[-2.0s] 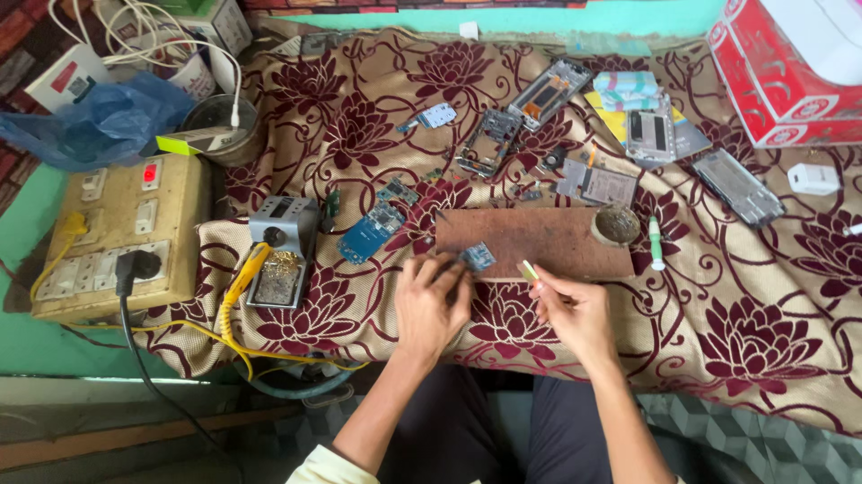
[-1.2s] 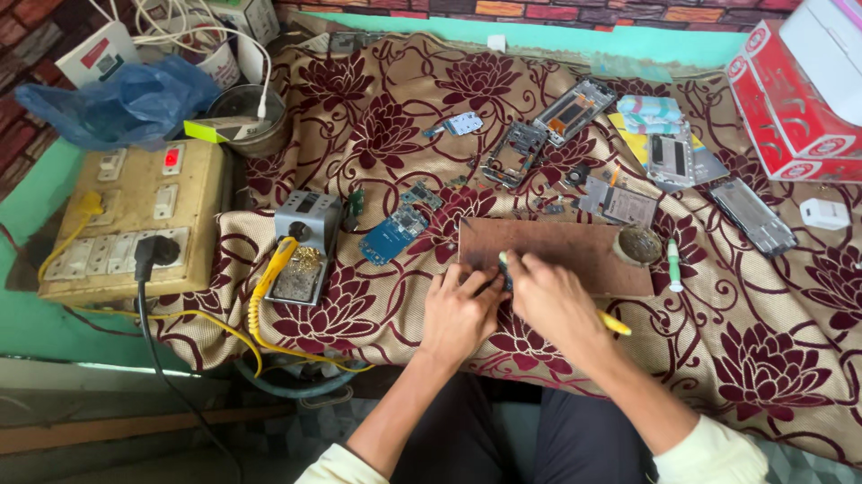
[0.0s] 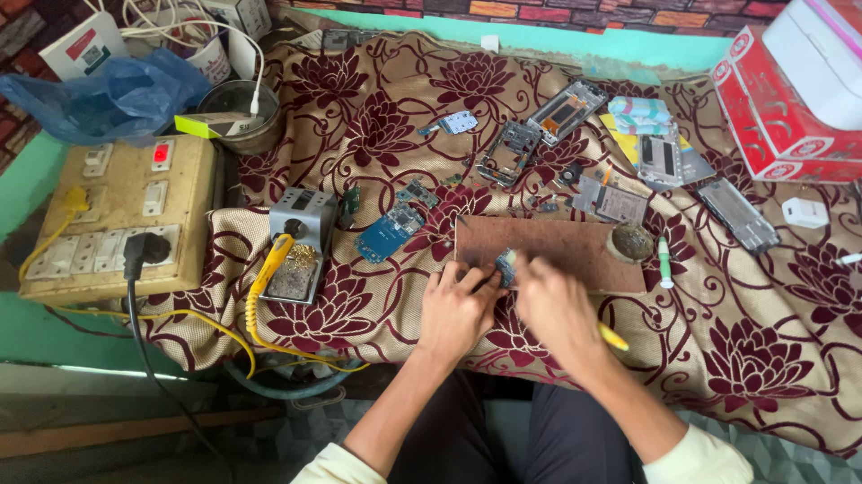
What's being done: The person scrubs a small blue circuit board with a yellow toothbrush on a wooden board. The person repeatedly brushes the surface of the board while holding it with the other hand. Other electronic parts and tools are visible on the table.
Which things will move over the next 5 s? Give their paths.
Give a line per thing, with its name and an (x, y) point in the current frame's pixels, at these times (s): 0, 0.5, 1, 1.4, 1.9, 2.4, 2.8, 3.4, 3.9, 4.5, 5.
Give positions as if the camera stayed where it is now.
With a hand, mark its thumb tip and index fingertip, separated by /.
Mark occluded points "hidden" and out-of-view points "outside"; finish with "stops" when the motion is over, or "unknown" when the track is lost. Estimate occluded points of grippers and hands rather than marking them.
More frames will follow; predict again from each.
yellow toothbrush: (567, 301) (567, 298) (567, 314) (576, 297) (577, 299) (572, 303) (567, 292) (559, 300) (553, 298) (566, 283) (563, 282)
right hand: (538, 273)/(524, 250) (534, 278)/(523, 251) (534, 292)/(522, 262) (539, 287)/(536, 258) (543, 282)/(536, 252) (530, 286)/(527, 258) (525, 286)/(521, 257) (523, 283)/(515, 253) (520, 281)/(511, 249) (532, 273)/(523, 245) (526, 278)/(518, 244)

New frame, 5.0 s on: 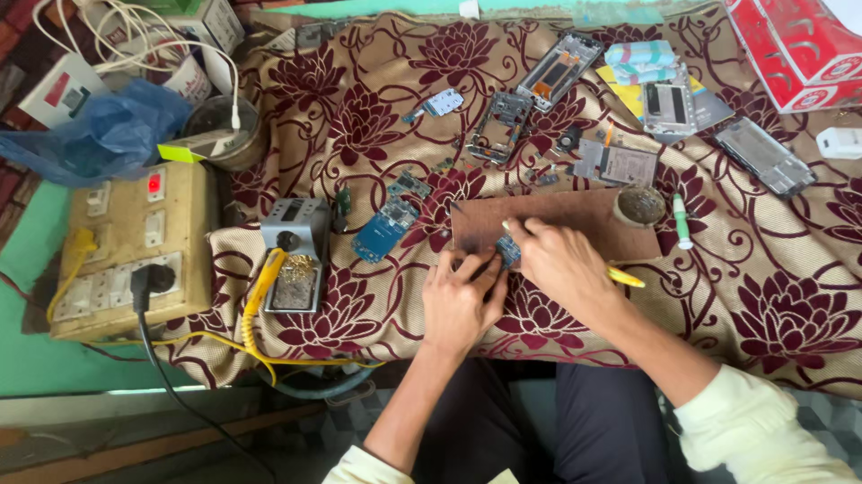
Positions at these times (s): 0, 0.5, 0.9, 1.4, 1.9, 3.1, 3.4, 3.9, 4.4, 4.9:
small blue circuit board: (505, 253) (507, 250) (480, 249) (471, 243) (474, 247) (482, 254) (503, 271) stops
yellow toothbrush: (572, 255) (585, 280) (593, 304) (595, 302) (594, 301) (587, 307) (571, 302) (568, 305) stops
left hand: (503, 276)/(500, 259) (502, 275)/(497, 261) (461, 254)/(458, 237) (465, 267)/(464, 238) (463, 267)/(465, 241) (461, 279)/(469, 249) (472, 293)/(489, 267) (472, 294)/(488, 266) (486, 294)/(494, 267) (490, 293)/(487, 267)
right hand: (532, 256)/(519, 221) (546, 275)/(536, 232) (579, 269)/(564, 271) (582, 265)/(564, 265) (584, 272)/(566, 263) (546, 282)/(533, 269) (522, 275)/(532, 283) (526, 271)/(528, 277) (524, 276)/(523, 280) (520, 280)/(520, 284)

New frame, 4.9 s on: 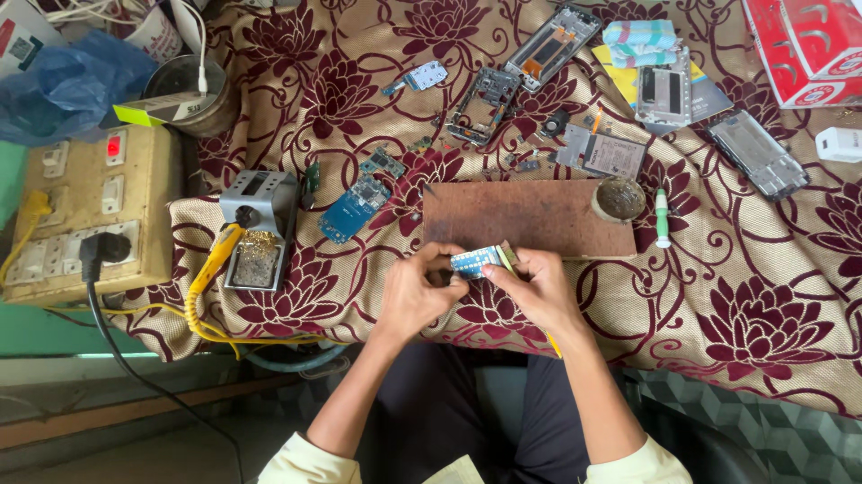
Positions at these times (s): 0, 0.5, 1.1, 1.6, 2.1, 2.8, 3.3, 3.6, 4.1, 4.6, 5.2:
small blue circuit board: (478, 261) (486, 257) (454, 235) (458, 234) (466, 235) (461, 236) (458, 236) (461, 237) (472, 240) stops
yellow toothbrush: (531, 300) (536, 299) (531, 281) (529, 287) (511, 294) (503, 299) (498, 280) (501, 288) (519, 278) (524, 285) (525, 285)
left hand: (456, 281)/(456, 254) (449, 269)/(456, 244) (437, 248)/(431, 241) (463, 255)/(441, 214) (461, 255)/(457, 233) (460, 257)/(457, 245) stops
right hand: (488, 269)/(488, 273) (500, 264)/(497, 263) (537, 287)/(510, 226) (515, 262)/(506, 244) (488, 272)/(474, 245) (486, 271)/(477, 275) (485, 267)/(480, 235) (496, 270)/(488, 266) (505, 261)/(498, 238) (513, 267)/(505, 237) (514, 267)/(504, 228)

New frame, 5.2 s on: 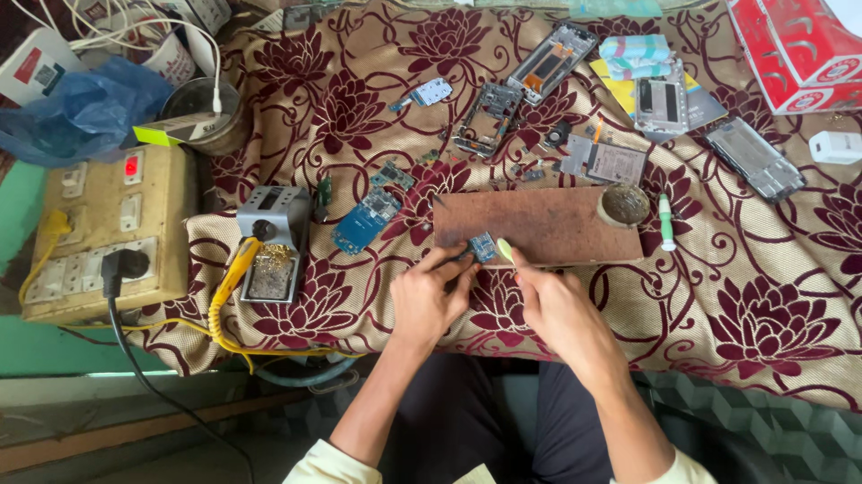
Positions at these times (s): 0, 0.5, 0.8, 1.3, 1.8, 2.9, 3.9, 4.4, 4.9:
small blue circuit board: (478, 249) (479, 248) (478, 250) (479, 261) (487, 273) (509, 269) (512, 250) (502, 260) (496, 255)
yellow toothbrush: (536, 297) (541, 309) (525, 275) (579, 293) (532, 270) (550, 272) (553, 266) (552, 265) (543, 274)
left hand: (475, 268)/(470, 260) (473, 268)/(469, 259) (474, 269)/(470, 260) (469, 267)/(464, 262) (471, 275)/(474, 256) (482, 275)/(487, 271) (504, 288)/(460, 220) (504, 286)/(479, 244) (487, 271)/(475, 238)
right hand: (524, 279)/(512, 242) (528, 300)/(514, 264) (508, 258)/(496, 233) (556, 277)/(560, 273) (502, 280)/(499, 252) (524, 271)/(522, 274) (529, 252)/(533, 225) (554, 250)/(539, 224) (540, 261)/(532, 255)

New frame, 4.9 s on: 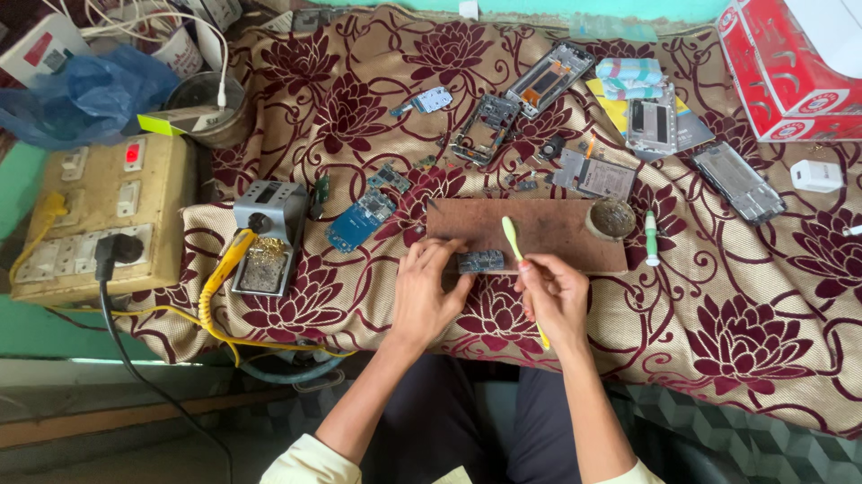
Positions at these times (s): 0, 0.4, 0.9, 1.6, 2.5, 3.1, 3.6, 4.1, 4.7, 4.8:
small blue circuit board: (481, 261) (482, 262) (474, 257) (476, 257) (474, 263) (474, 256) (456, 250) (465, 254) (461, 254) (458, 252)
yellow toothbrush: (527, 282) (527, 277) (526, 294) (522, 300) (511, 306) (515, 309) (510, 305) (517, 298) (502, 292) (501, 284)
left hand: (471, 276)/(461, 243) (483, 289)/(463, 246) (479, 283)/(458, 240) (468, 275)/(471, 245) (471, 275)/(473, 251) (473, 276)/(470, 254) (474, 276)/(467, 259) (466, 276)/(468, 261) stops
right hand: (524, 270)/(517, 263) (520, 274)/(524, 258) (508, 281)/(512, 249) (508, 280)/(503, 247) (499, 289)/(486, 259) (505, 283)/(492, 251) (494, 277)/(478, 249) (498, 270)/(484, 247) (487, 259)/(474, 231) (487, 256)/(475, 233)

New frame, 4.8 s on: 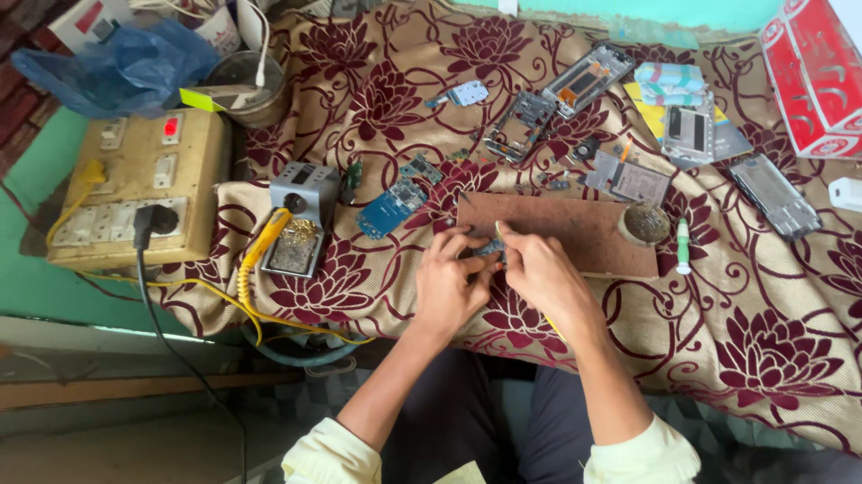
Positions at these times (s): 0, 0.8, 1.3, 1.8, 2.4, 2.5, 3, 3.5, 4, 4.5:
small blue circuit board: (488, 249) (497, 253) (500, 255) (484, 256) (493, 250) (493, 250) (499, 256) stops
yellow toothbrush: (529, 284) (539, 295) (554, 341) (581, 330) (578, 318) (570, 315) (558, 309) (562, 308) (552, 305) (527, 313)
left hand: (490, 270)/(493, 259) (496, 276)/(498, 264) (493, 274)/(498, 262) (494, 278)/(471, 238) (490, 267)/(483, 241) (494, 265)/(476, 225) (495, 278)/(468, 231) (498, 285)/(478, 251) (498, 279)/(484, 245) (498, 279)/(489, 249)
right hand: (518, 255)/(506, 230) (524, 261)/(515, 229) (528, 313)/(508, 282) (571, 306)/(541, 280) (572, 295)/(539, 265) (572, 310)/(541, 258) (549, 310)/(535, 275) (551, 297)/(533, 273) (549, 303)/(541, 270) (527, 320)/(526, 297)

